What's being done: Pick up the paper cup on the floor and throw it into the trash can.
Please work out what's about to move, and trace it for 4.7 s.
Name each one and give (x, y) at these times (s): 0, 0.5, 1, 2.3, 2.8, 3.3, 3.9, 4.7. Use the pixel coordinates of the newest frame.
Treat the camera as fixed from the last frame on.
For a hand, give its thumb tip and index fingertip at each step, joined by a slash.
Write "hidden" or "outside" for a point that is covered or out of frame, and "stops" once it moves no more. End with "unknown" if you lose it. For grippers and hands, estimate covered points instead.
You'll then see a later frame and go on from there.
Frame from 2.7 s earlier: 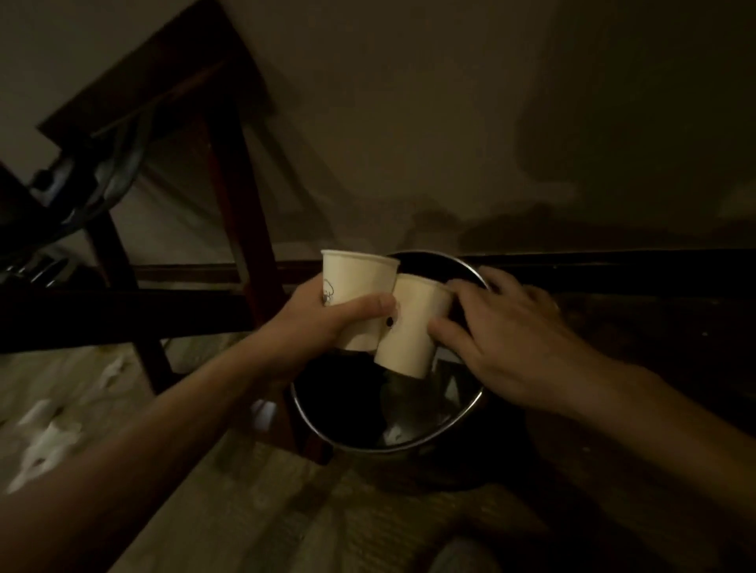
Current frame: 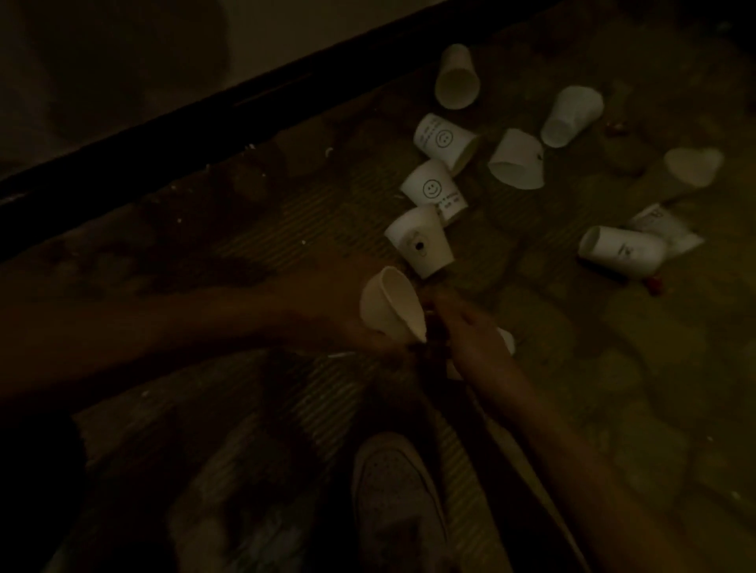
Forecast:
squashed smiley paper cup: hidden (385, 308) (359, 257) hidden hidden hidden outside hidden
small white paper scrap: (506, 343) (458, 336) (429, 246) hidden hidden hidden hidden hidden
paper cup with dark emblem: (421, 241) (421, 241) (421, 241) (472, 212) (394, 231) hidden outside hidden
smiley paper cup: (433, 191) (433, 191) (433, 191) (504, 219) (423, 253) hidden hidden hidden

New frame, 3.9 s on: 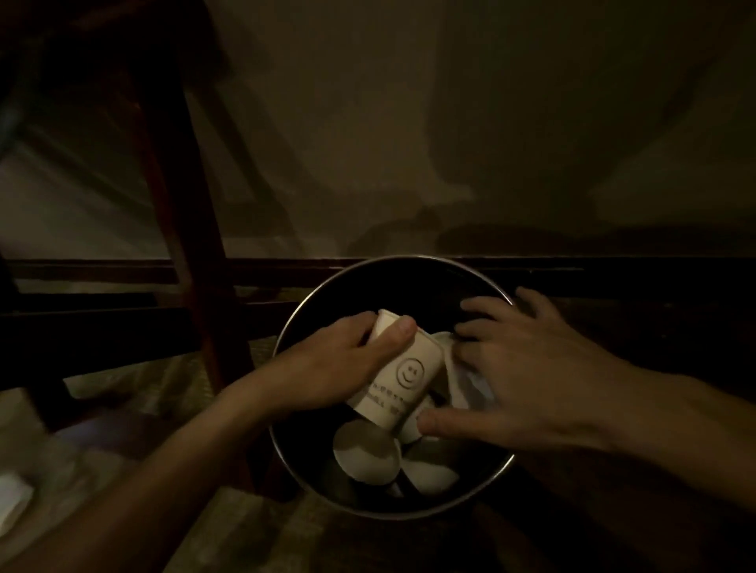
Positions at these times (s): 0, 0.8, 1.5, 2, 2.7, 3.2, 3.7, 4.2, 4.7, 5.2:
left hand: (425, 313)/(415, 347) outside outside unknown
right hand: (418, 424)/(437, 361) outside unknown

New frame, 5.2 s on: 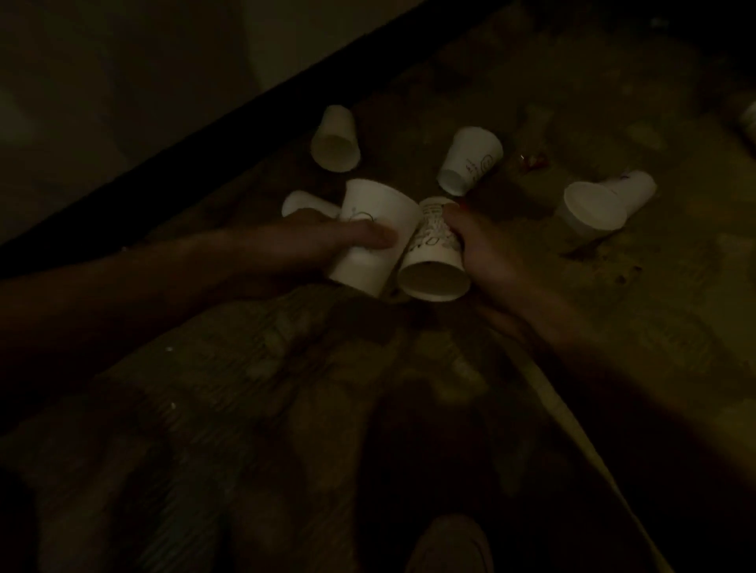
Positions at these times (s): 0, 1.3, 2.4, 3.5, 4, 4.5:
smiley paper cup: (310, 207) (310, 207) (310, 207) (404, 200) (408, 211) (468, 221)
white paper cup: (335, 139) (335, 139) (335, 139) (335, 139) (346, 139) (389, 190)

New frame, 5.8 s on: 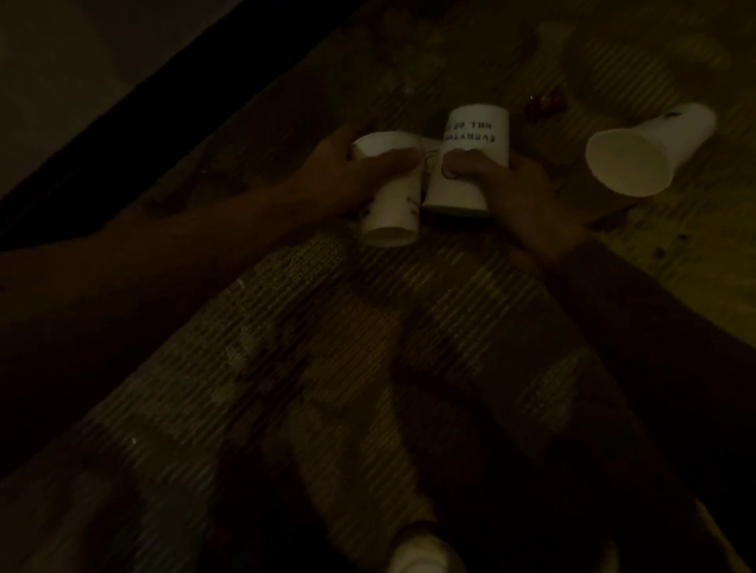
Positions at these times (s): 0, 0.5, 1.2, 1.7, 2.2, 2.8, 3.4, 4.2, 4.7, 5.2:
smiley paper cup: (469, 160) (227, 249) hidden hidden hidden hidden hidden hidden hidden hidden
white paper cup: (429, 156) hidden hidden outside hidden hidden hidden hidden hidden hidden
smiley paper cup: (390, 189) (163, 306) hidden outside hidden hidden hidden hidden hidden hidden
paper cup with outline drawing: (619, 171) (619, 171) (619, 171) (619, 171) (619, 171) (619, 171) (623, 183) (627, 254) outside (691, 218)
panda paper cup: (682, 129) (682, 129) (682, 129) (682, 129) (682, 129) (682, 129) (682, 129) (682, 129) (682, 129) (666, 153)
left hand: (413, 152)/(380, 125) (42, 311)/(123, 244) unknown
right hand: (444, 157)/(458, 155) (157, 258)/(202, 246) unknown

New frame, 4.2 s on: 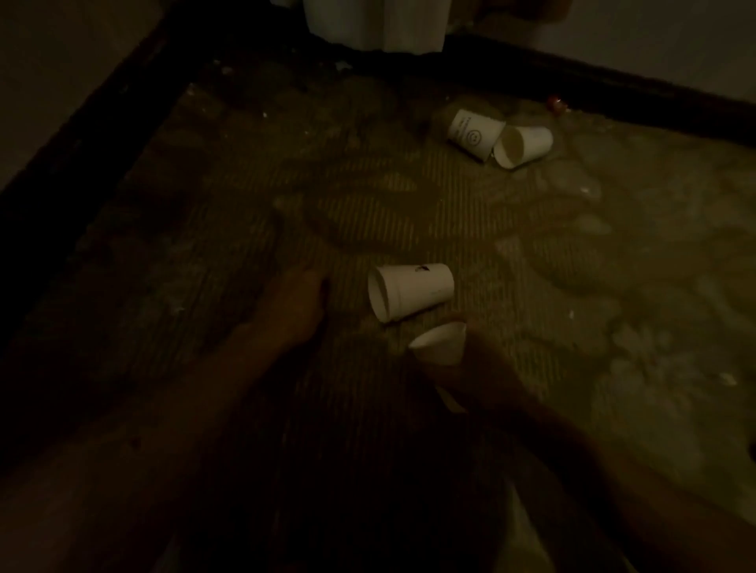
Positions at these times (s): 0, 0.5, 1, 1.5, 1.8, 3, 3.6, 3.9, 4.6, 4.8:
paper cup with outline drawing: (441, 358) (475, 298) (460, 321) (480, 337) (531, 424) hidden hidden hidden hidden hidden
panda paper cup: (419, 289) (419, 289) (417, 281) (422, 308) (443, 395) hidden hidden hidden hidden hidden
text-covered paper cup: hidden hidden hidden (362, 331) (382, 467) hidden hidden hidden hidden hidden
left hand: (318, 292)/(323, 278) (384, 257)/(364, 256) (396, 264)/(374, 259) (389, 296)/(360, 278) (394, 407)/(372, 388) unknown
right hand: (415, 354)/(436, 323) (442, 315)/(455, 296) (438, 296)/(443, 296) (460, 317)/(458, 305) (506, 397)/(506, 391) unknown

